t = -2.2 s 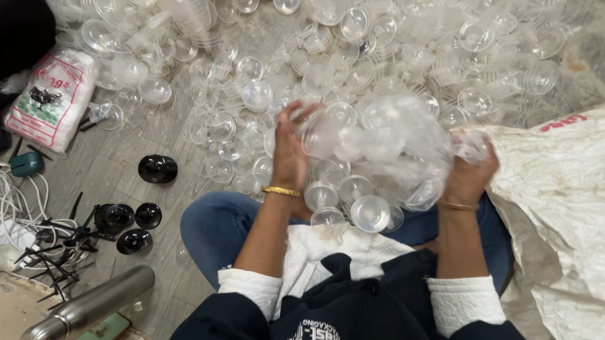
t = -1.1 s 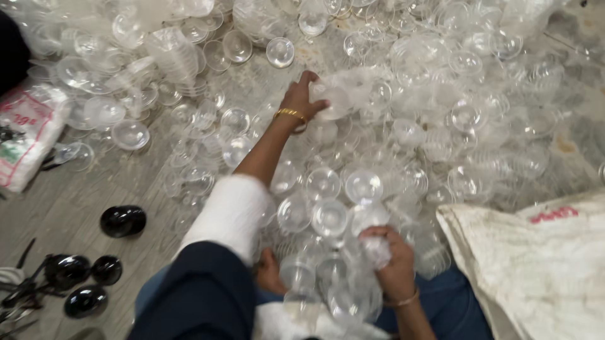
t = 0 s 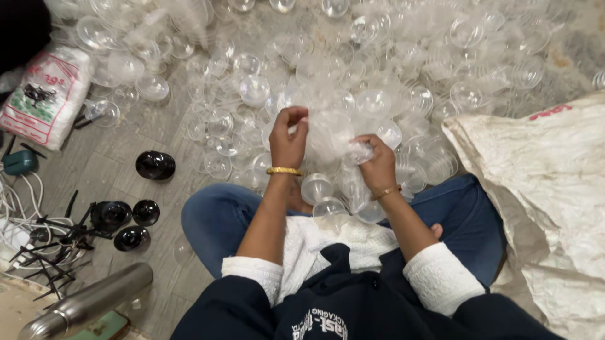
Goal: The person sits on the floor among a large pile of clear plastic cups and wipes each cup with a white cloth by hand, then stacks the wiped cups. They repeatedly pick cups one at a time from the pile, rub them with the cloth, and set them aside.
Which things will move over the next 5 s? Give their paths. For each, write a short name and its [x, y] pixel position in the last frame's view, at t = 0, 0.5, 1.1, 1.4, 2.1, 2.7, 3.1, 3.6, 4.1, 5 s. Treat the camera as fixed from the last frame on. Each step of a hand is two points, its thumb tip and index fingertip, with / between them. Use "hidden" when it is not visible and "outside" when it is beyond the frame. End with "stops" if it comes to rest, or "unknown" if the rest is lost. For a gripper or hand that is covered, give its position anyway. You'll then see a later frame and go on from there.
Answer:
crumpled wad of thin plastic wrap: [359, 152] [373, 137] [355, 142] [352, 144] [361, 134] [354, 142] [363, 137] [372, 147] [390, 144] [397, 132]
wrapped stack of clear cups: [329, 134] [336, 131] [331, 120] [326, 119] [330, 125] [327, 109] [335, 121] [344, 137] [350, 145] [364, 158]
left hand: [311, 121]/[310, 113] [344, 150]/[332, 104] [330, 131]/[320, 97] [340, 135]/[318, 99] [328, 126]/[312, 111] [302, 109]/[318, 123] [313, 113]/[325, 116] [328, 116]/[321, 126] [325, 115]/[343, 123] [310, 117]/[320, 108]
right hand: [353, 151]/[353, 142] [363, 137]/[361, 129] [341, 141]/[355, 115] [343, 141]/[351, 122] [355, 138]/[363, 125] [340, 141]/[355, 110] [345, 141]/[360, 107] [360, 152]/[362, 124] [378, 148]/[369, 141] [388, 135]/[389, 124]

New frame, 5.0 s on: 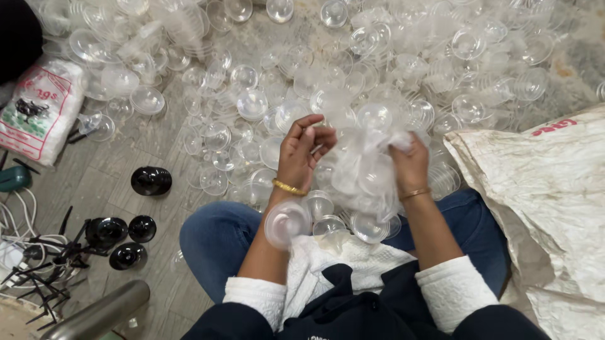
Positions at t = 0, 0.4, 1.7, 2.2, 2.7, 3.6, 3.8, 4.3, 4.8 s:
crumpled wad of thin plastic wrap: [397, 144] [405, 133] [372, 177] [388, 200] [377, 194] [364, 186] [465, 114] [381, 32] [397, 100]
left hand: [309, 131]/[318, 121] [349, 153]/[346, 122] unknown
right hand: [388, 146]/[389, 135] [395, 136]/[390, 136] [368, 180]/[373, 170] [378, 191]/[383, 181] [368, 183]/[373, 177] [371, 180]/[375, 180] [460, 100]/[459, 104] [371, 13]/[373, 14] [372, 103]/[366, 95]

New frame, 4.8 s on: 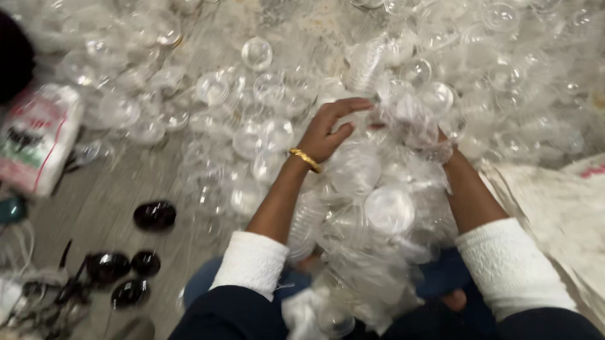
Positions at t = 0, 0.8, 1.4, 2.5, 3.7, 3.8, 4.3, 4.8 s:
crumpled wad of thin plastic wrap: [416, 123] [407, 289] hidden [361, 222] [357, 109] [358, 218] [341, 145] [353, 199]
left hand: [352, 124]/[367, 101] [317, 260]/[318, 210] [288, 139]/[303, 101] [200, 230]/[183, 200] unknown
right hand: [389, 125]/[382, 115] [415, 281]/[411, 261] [352, 135]/[348, 123] [371, 224]/[373, 209] [356, 134]/[360, 125] [366, 213]/[362, 198] [339, 156]/[339, 147] [358, 209]/[360, 191]

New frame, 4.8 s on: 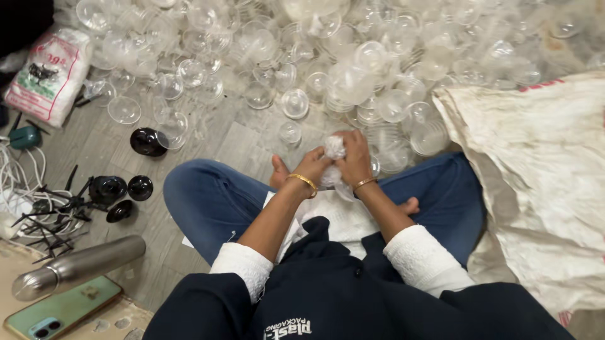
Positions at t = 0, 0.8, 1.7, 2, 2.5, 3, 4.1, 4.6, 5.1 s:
crumpled wad of thin plastic wrap: [334, 148] [328, 155] [317, 145] [338, 103] [368, 93] [341, 124] [370, 125] [361, 123] [369, 120]
wrapped stack of clear cups: [354, 81] [354, 81] [354, 81] [354, 81] [339, 97] [295, 106] [327, 128] [316, 136] [318, 151]
left hand: [333, 156]/[338, 148] [332, 150]/[333, 139] [317, 153]/[306, 129] [283, 136]/[285, 124] [302, 123]/[301, 110] [310, 124]/[288, 93] [319, 130]/[317, 110] [312, 125]/[321, 117] [313, 136]/[330, 128]
right hand: [338, 156]/[338, 138] [330, 173]/[331, 143] [314, 161]/[307, 137] [327, 116]/[335, 95] [357, 98]/[364, 90] [325, 123]/[335, 106] [355, 127]/[356, 121] [336, 122]/[344, 124] [351, 118]/[366, 119]

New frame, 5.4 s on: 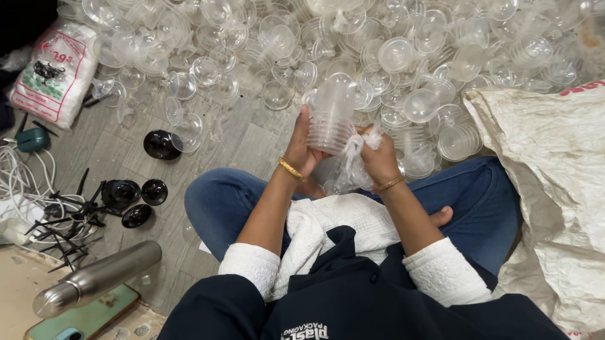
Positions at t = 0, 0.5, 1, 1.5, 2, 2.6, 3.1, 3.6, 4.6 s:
crumpled wad of thin plastic wrap: [367, 141] [376, 140] [391, 155] [404, 120] [374, 124] [375, 105] [392, 120] [373, 133] [411, 130]
wrapped stack of clear cups: [336, 4] [336, 4] outside [336, 28] [340, 112] [342, 111] [350, 127] [347, 139] [347, 134]
left hand: [301, 109]/[336, 114] [323, 118]/[346, 126] [342, 27]/outside [307, 45]/[308, 51] [342, 130]/[318, 95] [335, 131]/[334, 99] [337, 118]/[331, 89] [353, 141]/[348, 102] [300, 103]/[307, 90]
right hand: [355, 141]/[358, 137] [365, 138]/[364, 130] [382, 154]/[380, 151] [382, 118]/[386, 102] [357, 124]/[361, 113] [366, 107]/[369, 101] [376, 118]/[375, 116] [355, 128]/[355, 131] [402, 121]/[408, 120]

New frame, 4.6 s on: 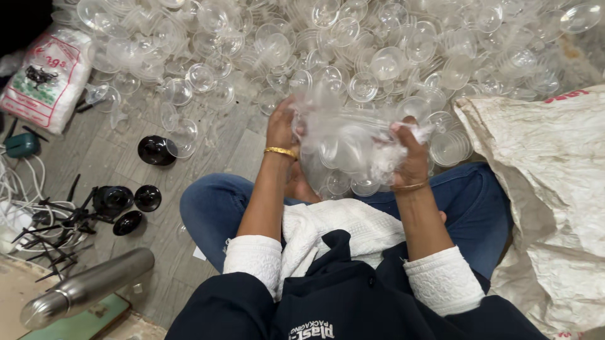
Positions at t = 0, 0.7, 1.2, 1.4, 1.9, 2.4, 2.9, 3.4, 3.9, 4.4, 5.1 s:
crumpled wad of thin plastic wrap: [405, 137] [357, 134] [384, 162] [381, 166] [367, 123] [358, 132] [381, 119] [434, 111] [432, 109] [426, 146] [355, 128]
wrapped stack of clear cups: hidden hidden outside outside [337, 98] [321, 128] [335, 135] [306, 135] hidden hidden hidden
wrapped stack of clear cups: hidden hidden outside outside outside outside outside outside outside outside [322, 110]
left hand: [295, 110]/[302, 98] [341, 130]/[341, 115] outside outside [328, 121]/[319, 97] [341, 141]/[312, 106] [320, 131]/[328, 117] [279, 112]/[309, 91] [306, 113]/[306, 103] outside [333, 132]/[306, 94]
right hand: [395, 128]/[401, 127] [355, 142]/[368, 109] [376, 161]/[378, 158] [369, 162]/[377, 166] [352, 129]/[354, 111] [350, 132]/[358, 127] [371, 114]/[366, 109] [412, 106]/[425, 109] [415, 108]/[418, 107] [406, 146]/[415, 147] [336, 128]/[341, 118]

